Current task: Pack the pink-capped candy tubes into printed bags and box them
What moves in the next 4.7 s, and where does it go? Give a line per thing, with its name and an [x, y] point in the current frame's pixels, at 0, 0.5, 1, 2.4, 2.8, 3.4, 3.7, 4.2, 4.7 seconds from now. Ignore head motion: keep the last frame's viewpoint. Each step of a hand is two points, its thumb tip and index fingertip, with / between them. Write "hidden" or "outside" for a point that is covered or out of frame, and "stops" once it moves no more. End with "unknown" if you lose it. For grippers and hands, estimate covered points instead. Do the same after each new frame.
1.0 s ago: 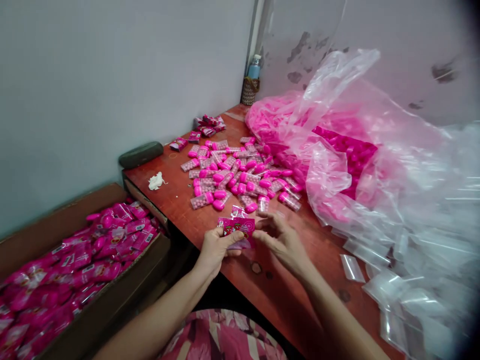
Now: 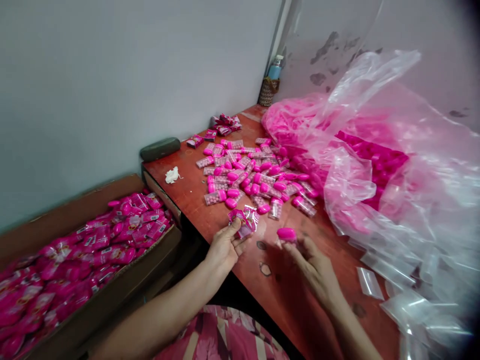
pink-capped candy tube: [287, 239] [265, 246] [258, 245] hidden hidden hidden hidden hidden hidden
pink-capped candy tube: [261, 205] [261, 205] [261, 205] [261, 205] [261, 205] [257, 205] [255, 205] [247, 239] [243, 241]
pink printed bag: hidden hidden hidden [238, 228] [247, 228] [236, 234] [229, 224] [229, 220] [237, 218]
left hand: [239, 220]/[241, 222] [245, 221]/[245, 224] [253, 225]/[255, 233] [241, 234]/[243, 224] [250, 241]/[249, 220] [234, 229]/[234, 235] [223, 219]/[226, 221] [225, 217]/[225, 217] [233, 216]/[235, 222]
right hand: [286, 245]/[287, 245] [263, 251]/[262, 251] [256, 250]/[256, 252] [258, 246]/[255, 250] [257, 228]/[260, 219] [267, 206]/[251, 198] [268, 206]/[257, 199] [248, 247]/[245, 252] [244, 246]/[240, 253]

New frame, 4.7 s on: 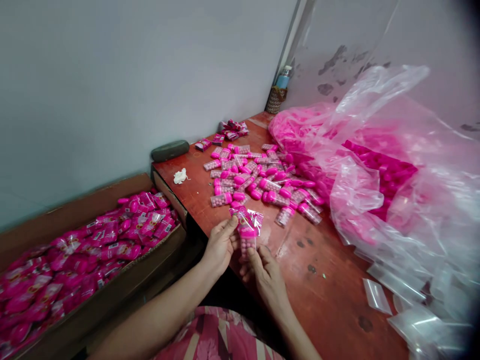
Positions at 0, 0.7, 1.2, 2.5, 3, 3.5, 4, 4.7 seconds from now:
pink-capped candy tube: [285, 215] [285, 215] [285, 215] hidden [265, 235] [253, 244] [255, 238] [251, 241]
pink printed bag: hidden hidden [241, 232] [244, 229] [239, 221] [248, 219] [249, 218] [244, 221]
left hand: [239, 218]/[241, 223] [251, 232]/[251, 239] [200, 223]/[208, 206] [247, 226]/[243, 233] [237, 217]/[238, 220] [243, 218]/[245, 226] [256, 229]/[253, 237] [251, 229]/[251, 235]
right hand: [249, 248]/[245, 255] [255, 251]/[254, 242] [260, 246]/[257, 247] [283, 212]/[297, 215] [272, 238]/[266, 241] [254, 246]/[250, 242] [254, 246]/[251, 245] [255, 254]/[257, 248]

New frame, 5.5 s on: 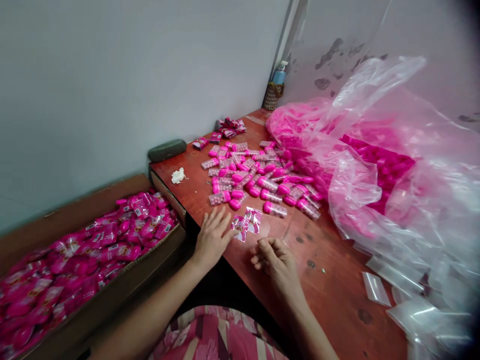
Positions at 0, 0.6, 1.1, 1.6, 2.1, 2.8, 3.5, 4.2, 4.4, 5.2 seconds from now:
pink-capped candy tube: [275, 209] [275, 209] [275, 209] [273, 206] [278, 221] [250, 242] [254, 243] [193, 218] [219, 227] hidden
pink printed bag: [240, 228] [247, 224] [251, 228] [245, 228] [236, 220] [245, 218] [253, 222] [177, 209] [209, 215] hidden
left hand: [232, 229]/[229, 214] [241, 231]/[249, 227] [245, 233]/[248, 218] [244, 227]/[244, 231] [235, 218]/[233, 224] [245, 221]/[244, 226] [258, 234]/[258, 242] [202, 223]/[206, 227] [214, 226]/[218, 232] [166, 214]/[190, 201]
right hand: [262, 240]/[261, 249] [252, 225]/[255, 218] [254, 229]/[249, 225] [272, 208]/[269, 206] [276, 226]/[277, 230] [252, 249]/[250, 246] [256, 246]/[254, 246] [254, 242]/[254, 241] [245, 245]/[248, 238] [256, 236]/[255, 242]

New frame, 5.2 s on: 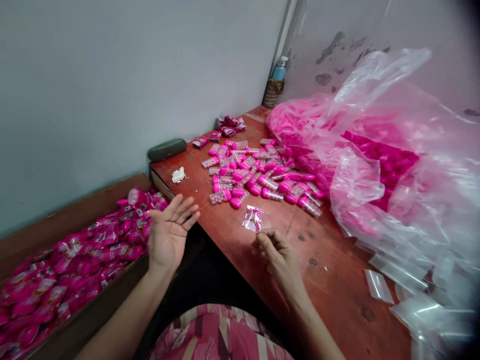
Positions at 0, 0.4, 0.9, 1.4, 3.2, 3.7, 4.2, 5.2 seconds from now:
pink-capped candy tube: [272, 195] [272, 195] [272, 195] [272, 195] [257, 235] [254, 237] [256, 233] [250, 235]
pink printed bag: [253, 218] [253, 218] [262, 221] [240, 217] [233, 215] [243, 215] [252, 212] [244, 213]
left hand: [168, 213]/[191, 200] [255, 225]/[258, 215] [257, 228]/[263, 221] [243, 215]/[244, 222] [232, 208]/[232, 214] [241, 211]/[242, 216] [252, 216]/[253, 226] [250, 223]/[250, 233]
right hand: [258, 234]/[257, 240] [269, 234]/[267, 240] [268, 224]/[270, 215] [258, 217]/[264, 209] [259, 239]/[256, 243] [251, 242]/[251, 244] [252, 239]/[251, 242] [252, 245]/[253, 244]

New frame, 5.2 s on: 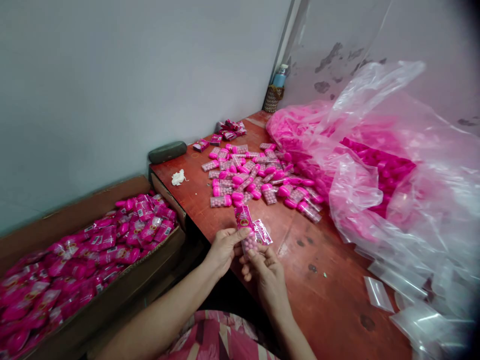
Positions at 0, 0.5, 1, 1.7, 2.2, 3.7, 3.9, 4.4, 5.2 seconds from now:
pink printed bag: [244, 218] [243, 223] [242, 222] [247, 228] hidden hidden hidden hidden hidden
pink printed bag: [262, 232] [262, 232] [262, 232] [262, 232] [262, 232] [267, 230] [268, 237] [254, 232] [247, 230]
left hand: [249, 228]/[249, 238] [251, 234]/[251, 243] [248, 231]/[246, 242] [252, 242]/[254, 254] [168, 218]/[188, 213] [259, 250]/[266, 236] [224, 268]/[227, 256] [210, 280]/[207, 288] [246, 229]/[247, 237]
right hand: [251, 251]/[252, 250] [251, 253]/[254, 251] [250, 255]/[251, 253] [255, 252]/[256, 256] [259, 248]/[259, 253] [272, 239]/[275, 230] [273, 234]/[277, 228] [261, 228]/[265, 223] [265, 197]/[270, 193]

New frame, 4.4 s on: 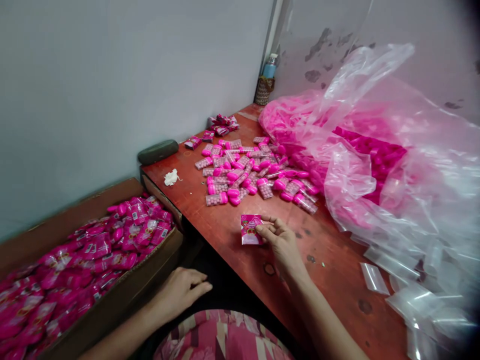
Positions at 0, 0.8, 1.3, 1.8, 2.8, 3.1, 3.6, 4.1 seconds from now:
pink-capped candy tube: [265, 189] [263, 186] [264, 237] [257, 242] [261, 239] stops
pink printed bag: [251, 230] [244, 228] [232, 217] [249, 217] [249, 217] [256, 216] [259, 213] [260, 215]
left hand: [210, 282]/[208, 290] [243, 227]/[244, 235] [235, 214]/[235, 218] [247, 215]/[249, 221] [242, 212]/[243, 215] [249, 213]/[252, 220] [264, 225]/[262, 231] [266, 230]/[266, 240]
right hand: [258, 226]/[262, 219] [261, 193]/[266, 188] [265, 240]/[262, 247] [259, 243]/[253, 249] [261, 241]/[257, 247] [260, 240]/[255, 246] [260, 241]/[256, 245] [264, 240]/[259, 249]

